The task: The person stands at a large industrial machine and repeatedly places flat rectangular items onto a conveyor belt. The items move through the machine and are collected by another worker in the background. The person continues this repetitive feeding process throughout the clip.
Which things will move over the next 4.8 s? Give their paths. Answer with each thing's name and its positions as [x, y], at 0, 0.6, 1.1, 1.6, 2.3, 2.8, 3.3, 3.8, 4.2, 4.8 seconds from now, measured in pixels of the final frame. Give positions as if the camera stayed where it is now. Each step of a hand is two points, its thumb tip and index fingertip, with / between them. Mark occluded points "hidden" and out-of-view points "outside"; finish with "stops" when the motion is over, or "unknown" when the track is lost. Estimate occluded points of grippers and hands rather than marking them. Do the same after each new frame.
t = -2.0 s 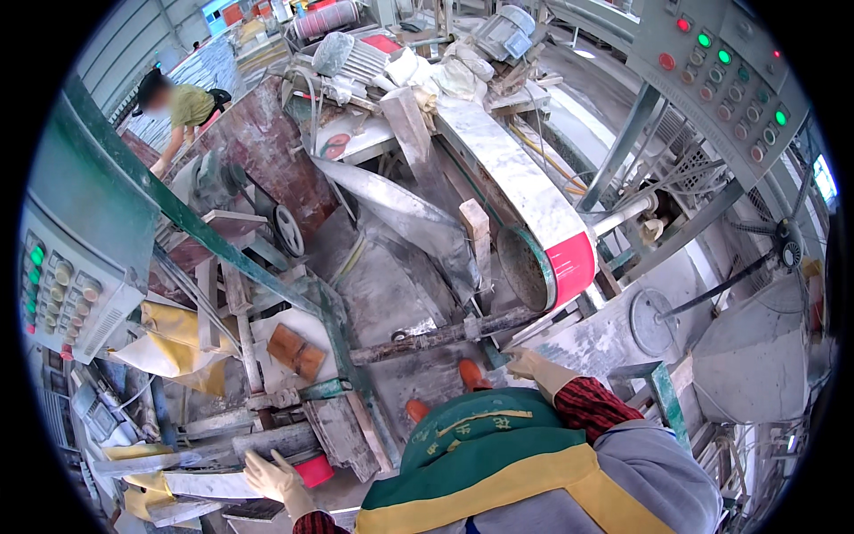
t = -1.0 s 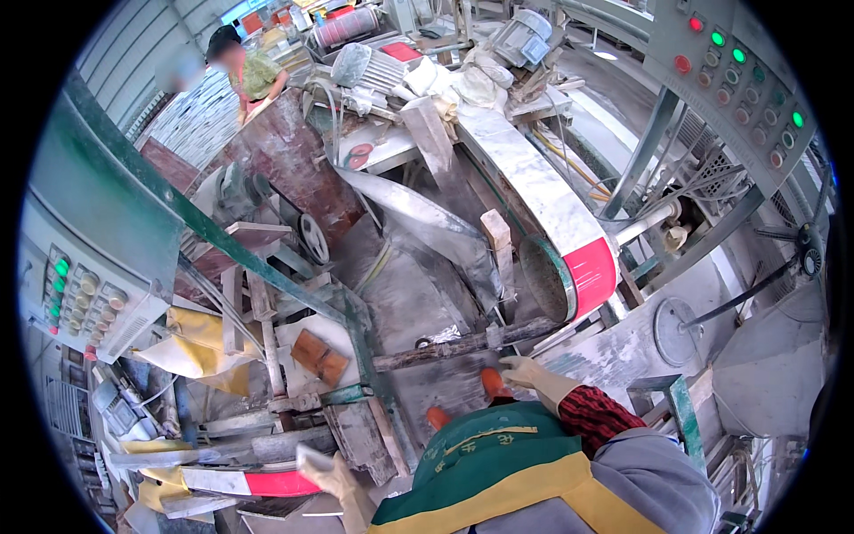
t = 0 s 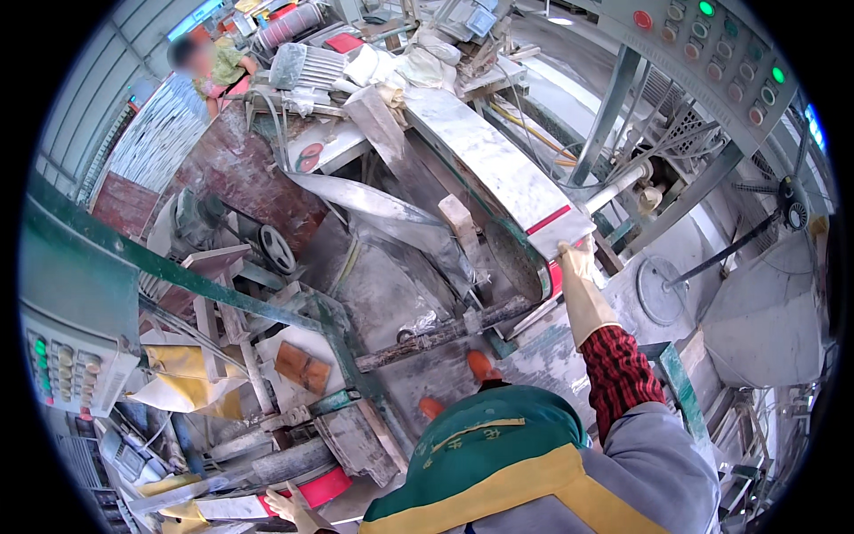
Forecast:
white marble tile: [560, 234] [552, 224] [532, 214] stops
white marble tile: [247, 507] [247, 507] [247, 507] [247, 507] [247, 507] [273, 506] [290, 495] [376, 400] [484, 285] [560, 236]
left hand: [290, 484]/[266, 488] [297, 485]/[270, 492] [294, 490]/[260, 491] [265, 483]/[249, 489] [260, 491]/[250, 506] [276, 489]/[260, 501] [309, 485]/[281, 492] [399, 414]/[366, 384] [359, 394]/[337, 366] [287, 487]/[270, 492]
right hand: [560, 243]/[581, 222] [554, 240]/[583, 228] [564, 250]/[573, 239] [551, 344]/[548, 330] [521, 351]/[514, 338] [496, 367]/[488, 352] [498, 370]/[495, 357] [428, 359]/[423, 354] [487, 295]/[508, 260] [559, 243]/[582, 225]

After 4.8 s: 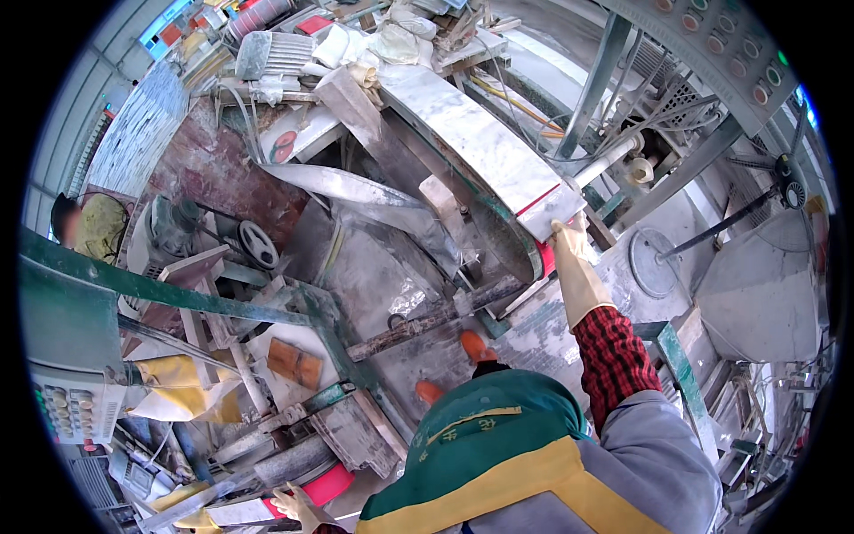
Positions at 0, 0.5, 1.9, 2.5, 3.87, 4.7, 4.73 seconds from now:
white marble tile: [552, 214] [550, 208] [532, 191] stops
white marble tile: [251, 511] [251, 511] [251, 511] [251, 511] [277, 507] [385, 348] [400, 330]
left hand: [290, 484]/[274, 490] [295, 481]/[275, 484] [275, 485]/[260, 490] [278, 485]/[263, 491] [285, 486]/[269, 500] [414, 362]/[380, 329] [405, 362]/[376, 329]
right hand: [552, 221]/[575, 201] [553, 215]/[573, 199] [499, 325]/[499, 300] [513, 333]/[512, 313] [498, 346]/[492, 328] [402, 342]/[398, 303] [414, 331]/[413, 291]

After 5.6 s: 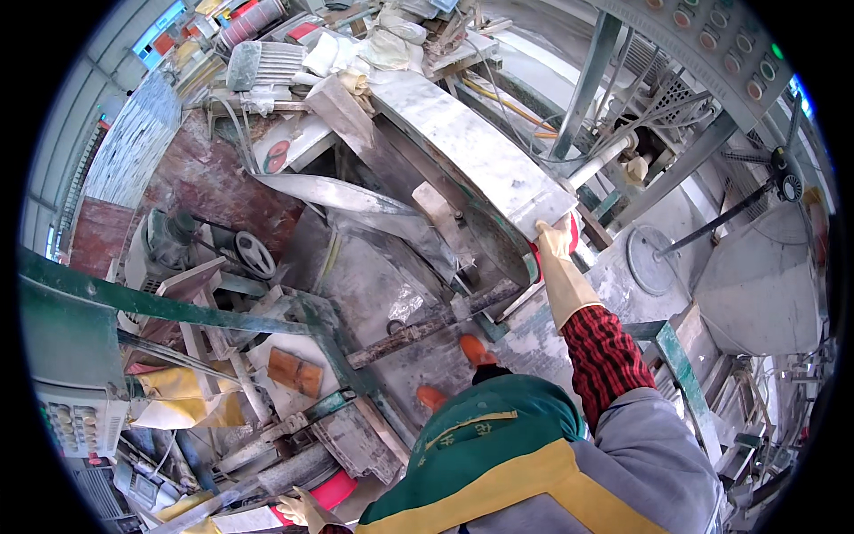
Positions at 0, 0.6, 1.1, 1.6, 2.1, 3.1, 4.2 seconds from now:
white marble tile: [547, 214] [540, 212] [537, 210] [534, 202] [532, 199] [517, 195] [492, 223]
white marble tile: [260, 519] [260, 519] [260, 519] [260, 519] [260, 519] [272, 520] [317, 403]
left hand: [296, 487]/[278, 497] [301, 488]/[280, 498] [289, 492]/[273, 505] [295, 491]/[277, 502] [298, 489]/[279, 502] [284, 498]/[274, 516] [385, 397]/[341, 375]
right hand: [541, 221]/[564, 202] [529, 219]/[553, 215] [518, 234]/[525, 200] [519, 221]/[513, 196] [515, 218]/[511, 195] [511, 216]/[506, 191] [371, 379]/[361, 367]

